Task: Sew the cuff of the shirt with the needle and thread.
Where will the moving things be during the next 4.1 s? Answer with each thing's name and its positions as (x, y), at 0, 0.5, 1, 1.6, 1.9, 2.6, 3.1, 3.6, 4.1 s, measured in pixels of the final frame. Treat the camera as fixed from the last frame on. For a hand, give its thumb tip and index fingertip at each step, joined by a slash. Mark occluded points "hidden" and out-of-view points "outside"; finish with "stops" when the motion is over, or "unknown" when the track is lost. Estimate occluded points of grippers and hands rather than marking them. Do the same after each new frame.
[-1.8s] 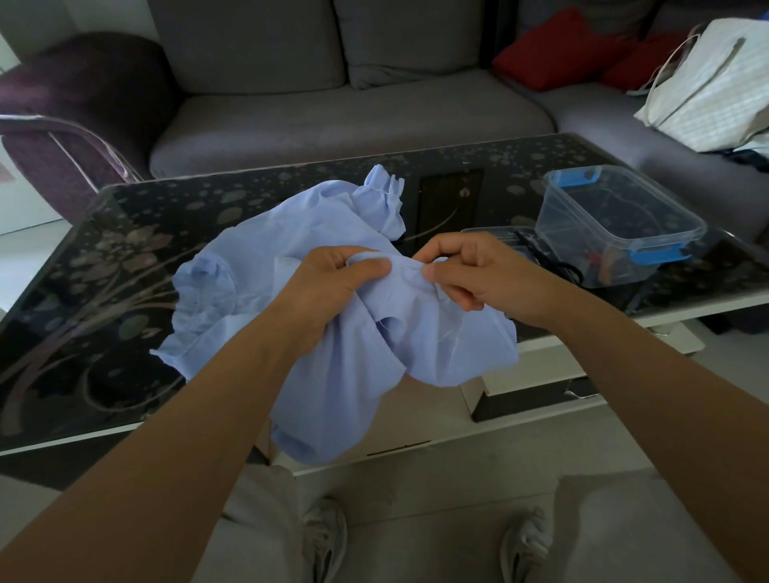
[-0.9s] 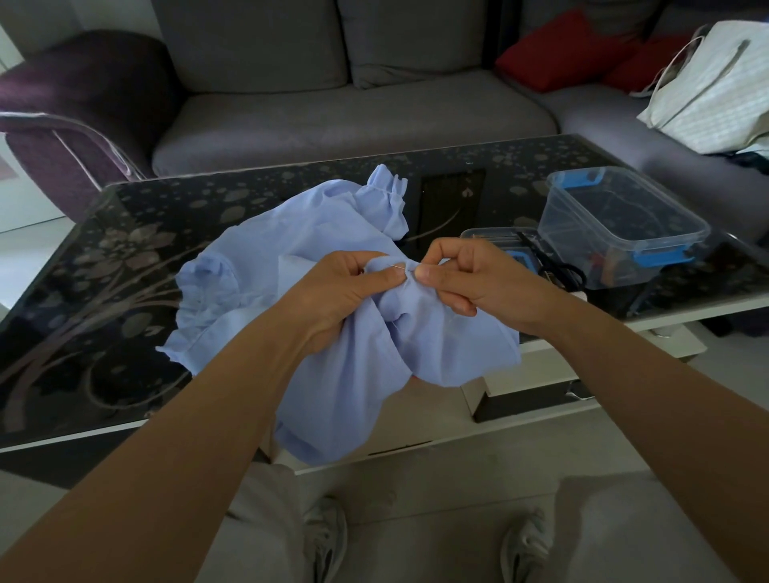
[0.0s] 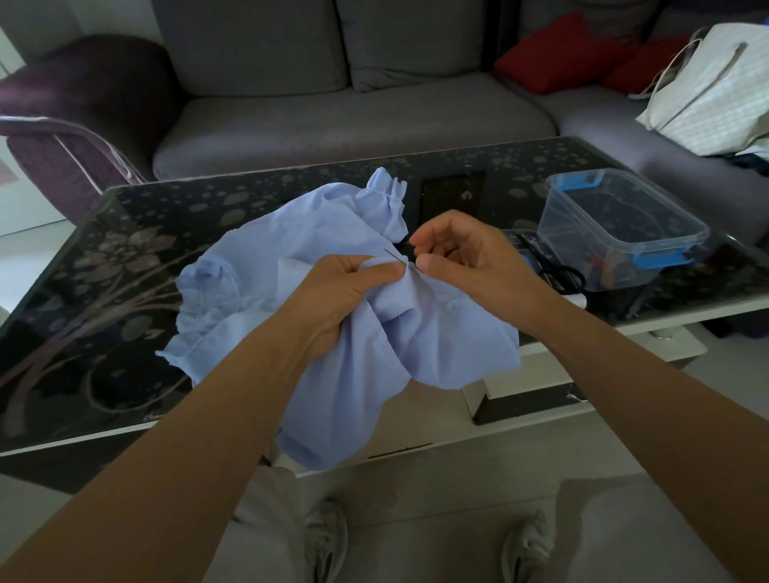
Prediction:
left hand: (402, 260)/(403, 272) (380, 276)/(379, 292) (372, 251)/(374, 259) (388, 260)/(383, 254) (394, 256)/(379, 251) (393, 262)/(389, 255) (388, 256)/(376, 254) (393, 263)/(393, 259) (385, 262)/(388, 262)
right hand: (417, 260)/(412, 245) (385, 303)/(383, 306) (405, 288)/(404, 289) (407, 262)/(411, 265) (416, 261)/(423, 268) (395, 267)/(408, 263) (417, 392)/(417, 395) (394, 274)/(412, 281) (409, 275)/(406, 264)

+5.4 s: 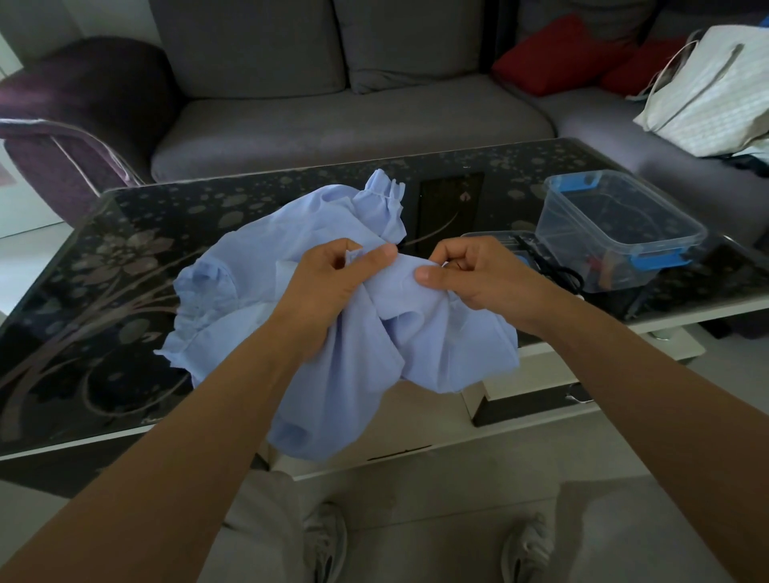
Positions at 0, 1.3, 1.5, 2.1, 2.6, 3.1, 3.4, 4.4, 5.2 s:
left hand: (387, 247)/(367, 275) (388, 255)/(379, 259) (391, 256)/(378, 260) (391, 262)/(376, 270) (390, 259)/(378, 265) (393, 267)/(394, 272) (395, 271)/(399, 275) (399, 267)/(408, 273) (413, 261)/(396, 268)
right hand: (418, 271)/(429, 281) (437, 269)/(412, 269) (436, 270)/(414, 273) (430, 282)/(420, 287) (431, 275)/(423, 284) (431, 273)/(426, 286) (430, 275)/(428, 288) (420, 270)/(419, 278) (413, 261)/(412, 256)

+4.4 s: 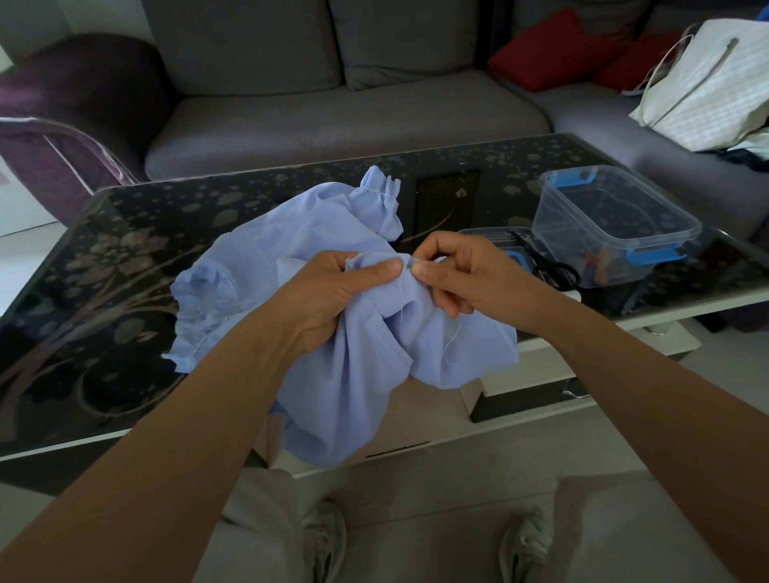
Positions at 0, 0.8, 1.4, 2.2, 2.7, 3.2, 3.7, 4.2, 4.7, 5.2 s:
sewing needle with white thread: hidden (405, 262) (410, 257) (416, 250) (415, 255) (413, 260) (411, 264) (415, 219) (412, 254) (415, 263)
left hand: (394, 264)/(404, 269) (408, 257)/(391, 264) (380, 274)/(378, 293) (384, 247)/(378, 251) (390, 251)/(378, 246) (378, 245)/(367, 242) (387, 250)/(379, 247) (385, 250)/(382, 252) (392, 244)/(375, 249) (385, 249)/(373, 256)
right hand: (415, 266)/(414, 275) (408, 258)/(407, 252) (387, 282)/(385, 286) (398, 257)/(411, 252) (411, 247)/(414, 252) (411, 368)/(414, 373) (401, 264)/(407, 269) (437, 232)/(424, 228) (424, 248)/(406, 252) (427, 255)/(405, 255)

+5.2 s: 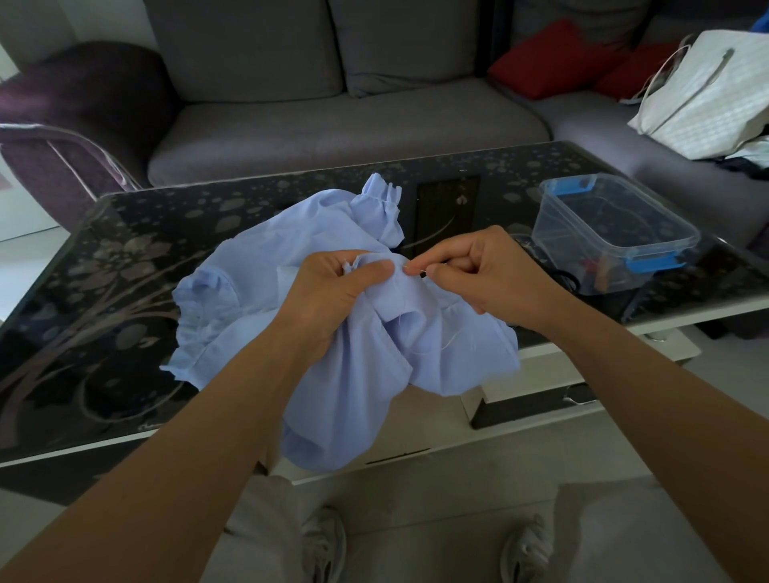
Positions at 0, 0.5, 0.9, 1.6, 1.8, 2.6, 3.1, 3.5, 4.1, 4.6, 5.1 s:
sewing needle with white thread: (417, 270) (415, 272) (414, 273) (409, 272) (409, 271) (407, 266) (409, 267) (411, 269) (413, 270) (411, 394) (411, 272)
left hand: (387, 256)/(375, 264) (390, 266)/(377, 278) (385, 258)/(379, 271) (391, 264)/(389, 279) (400, 263)/(395, 279) (399, 261)/(395, 285) (387, 276)/(385, 293) (373, 256)/(376, 262) (388, 263)/(391, 262) (382, 257)/(370, 259) (389, 262)/(390, 259)
right hand: (429, 263)/(407, 263) (429, 284)/(411, 283) (426, 275)/(410, 277) (421, 273)/(413, 281) (418, 271)/(420, 282) (414, 270)/(407, 259) (379, 298)/(387, 301) (423, 390)/(419, 410) (391, 269)/(406, 270) (412, 395)/(412, 394) (390, 275)/(401, 277)

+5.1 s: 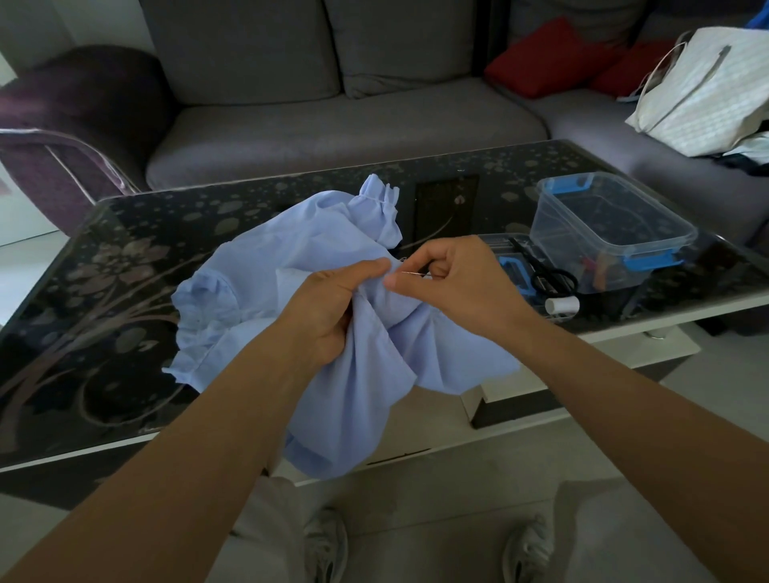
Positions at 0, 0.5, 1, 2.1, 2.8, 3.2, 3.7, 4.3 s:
sewing needle with white thread: (408, 273) (396, 310) hidden hidden (418, 227) (414, 269) (412, 275) hidden
left hand: (387, 263)/(387, 260) (379, 261)/(370, 260) (391, 272)/(401, 282) (391, 262)/(379, 276) (383, 257)/(374, 271) (378, 254)/(369, 262) (378, 257)/(370, 267) (383, 260)/(367, 270)
right hand: (387, 276)/(398, 277) (380, 316)/(389, 319) (401, 272)/(397, 287) (405, 272)/(418, 280) (436, 254)/(422, 250) (428, 265)/(407, 268) (430, 270)/(406, 273) (418, 280)/(401, 277)

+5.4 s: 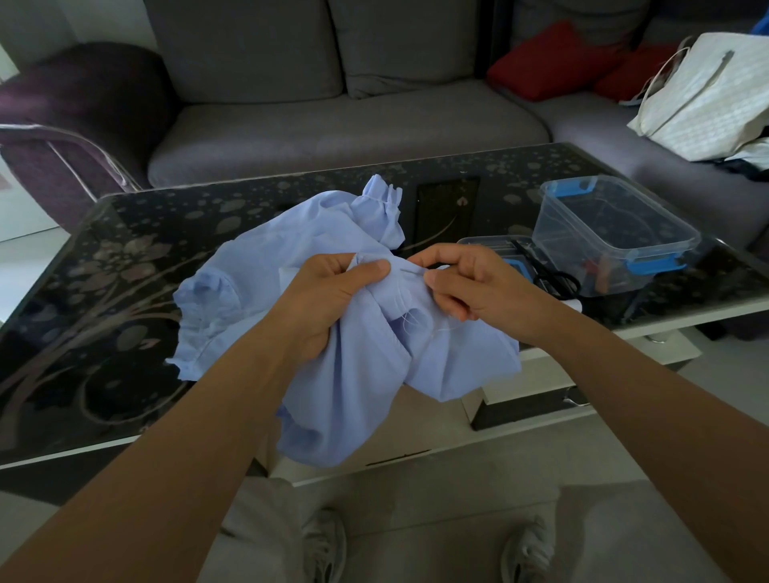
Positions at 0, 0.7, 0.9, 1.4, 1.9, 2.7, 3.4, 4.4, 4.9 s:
sewing needle with white thread: (412, 272) (411, 272) (406, 272) (404, 267) (402, 262) (429, 433) (409, 271) (406, 268) (405, 266)
left hand: (382, 261)/(387, 273) (386, 262)/(387, 275) (391, 265)/(391, 277) (388, 261)/(390, 278) (398, 261)/(390, 283) (360, 245)/(353, 256) (379, 257)/(371, 259) (375, 255)/(366, 253) (383, 259)/(383, 254)
right hand: (425, 272)/(404, 273) (425, 273)/(405, 276) (415, 273)/(411, 282) (427, 267)/(407, 266) (410, 264)/(407, 254) (456, 437)/(456, 445) (395, 272)/(400, 276) (406, 366)/(411, 366) (390, 269)/(396, 275)

